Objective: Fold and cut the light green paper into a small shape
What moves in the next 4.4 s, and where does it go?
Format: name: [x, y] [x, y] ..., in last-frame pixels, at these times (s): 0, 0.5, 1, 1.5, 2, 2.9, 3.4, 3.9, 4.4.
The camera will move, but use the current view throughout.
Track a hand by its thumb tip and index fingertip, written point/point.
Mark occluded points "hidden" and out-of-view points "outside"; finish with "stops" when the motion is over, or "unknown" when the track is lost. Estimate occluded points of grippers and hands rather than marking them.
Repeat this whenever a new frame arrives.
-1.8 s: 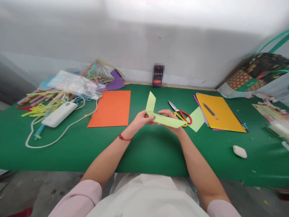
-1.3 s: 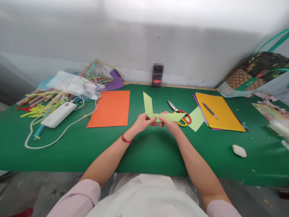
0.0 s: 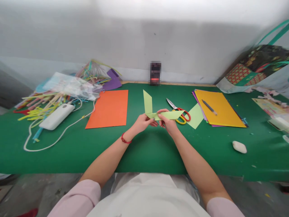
folded light green paper: [156, 115] [158, 119] [157, 112] [159, 110] [159, 111] [159, 110] [160, 111] stops
left hand: [158, 119]/[157, 120] [155, 121]/[156, 124] [160, 121]/[160, 121] [158, 119]/[161, 122] [158, 115]/[160, 124] [159, 117]/[159, 127] [161, 119]/[159, 126] [162, 121]/[157, 129] [162, 120]/[157, 128]
right hand: [157, 113]/[158, 112] [160, 125]/[160, 119] [156, 116]/[159, 117] [157, 114]/[159, 113] [157, 113]/[161, 116] [157, 114]/[160, 116] [158, 114]/[160, 116] [158, 113]/[162, 116] [158, 112]/[163, 115]

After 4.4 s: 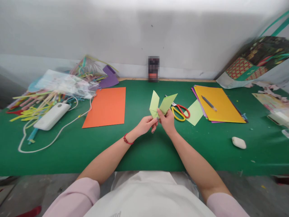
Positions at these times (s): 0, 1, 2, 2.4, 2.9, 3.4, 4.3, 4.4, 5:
folded light green paper: [160, 107] [157, 108] [157, 107] [157, 106] [158, 107] [154, 104] [155, 106] stops
left hand: [160, 118]/[155, 126] [160, 122]/[152, 129] [159, 120]/[155, 129] [158, 119]/[154, 128] [160, 117]/[154, 127] [155, 115]/[151, 126] [158, 116]/[153, 126] [154, 110]/[152, 120] [153, 111]/[153, 116]
right hand: [157, 109]/[161, 113] [155, 111]/[158, 113] [155, 110]/[159, 113] [154, 113]/[154, 109] [154, 113]/[153, 110] [156, 111]/[160, 125] stops

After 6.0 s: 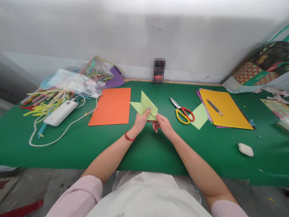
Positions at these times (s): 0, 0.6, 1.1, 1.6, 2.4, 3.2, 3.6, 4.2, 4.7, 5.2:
folded light green paper: [146, 107] [146, 108] [149, 108] [151, 110] stops
left hand: [153, 107]/[150, 115] [152, 108]/[151, 115] [152, 106]/[151, 106] [152, 108]/[151, 108] [154, 110]/[154, 109] [158, 112]/[159, 112] [159, 115]/[159, 113] [159, 116]/[160, 114] [159, 119]/[159, 115] [159, 120]/[159, 116]
right hand: [155, 114]/[153, 122] [155, 116]/[153, 122] [157, 114]/[157, 121] [154, 119]/[154, 129] [151, 121]/[159, 133] [152, 120]/[159, 131] [151, 121]/[159, 133] [151, 121]/[159, 132] [151, 121]/[160, 133] [149, 124]/[159, 136]

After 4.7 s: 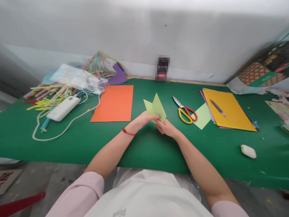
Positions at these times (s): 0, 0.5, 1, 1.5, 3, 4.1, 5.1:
left hand: [161, 118]/[161, 114] [161, 118]/[162, 114] [162, 118]/[162, 114] [162, 117]/[161, 114] [166, 123]/[163, 124] [164, 122]/[162, 125] [165, 123]/[164, 126]
right hand: [154, 119]/[162, 131] [151, 122]/[161, 134] [151, 122]/[160, 134] [156, 116]/[165, 130] [163, 111]/[168, 124] [164, 110]/[169, 125] [162, 112]/[167, 125]

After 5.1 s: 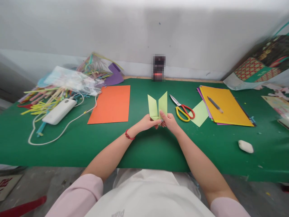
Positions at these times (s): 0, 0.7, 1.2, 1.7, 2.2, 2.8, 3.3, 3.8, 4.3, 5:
folded light green paper: [158, 108] [162, 111] [162, 110] [164, 109] [163, 110] [169, 105] [167, 107] [164, 108] stops
left hand: [163, 122]/[162, 125] [164, 127]/[160, 131] [162, 128]/[159, 132] [164, 124]/[157, 132] [165, 126]/[158, 133] [165, 129]/[161, 132] [165, 121]/[161, 126] [165, 122]/[160, 132] [165, 124]/[158, 135] [165, 125]/[160, 132]
right hand: [159, 111]/[165, 124] [154, 119]/[158, 126] [154, 118]/[158, 124] [155, 116]/[159, 123] [155, 117]/[157, 122] [160, 111]/[162, 115] [158, 112]/[160, 117] [156, 115]/[159, 120] [156, 116]/[161, 121] [157, 113]/[157, 117]

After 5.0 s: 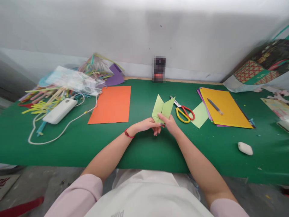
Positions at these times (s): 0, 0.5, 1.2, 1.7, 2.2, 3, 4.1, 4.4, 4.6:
folded light green paper: [162, 110] [163, 108] [159, 108] [159, 107] [163, 112] [166, 115] [164, 111] stops
left hand: [165, 125]/[160, 133] [163, 121]/[158, 128] [162, 120]/[157, 126] [161, 119]/[155, 127] [163, 124]/[157, 131] [164, 128]/[157, 134] [163, 124]/[156, 131] [164, 126]/[157, 132] [164, 123]/[157, 129]
right hand: [157, 114]/[158, 118] [157, 113]/[159, 119] [162, 111]/[166, 119] [161, 110]/[167, 121] [163, 107]/[168, 115] [176, 101]/[173, 114] [163, 108]/[164, 116] [166, 106]/[163, 110] [165, 106]/[165, 114]

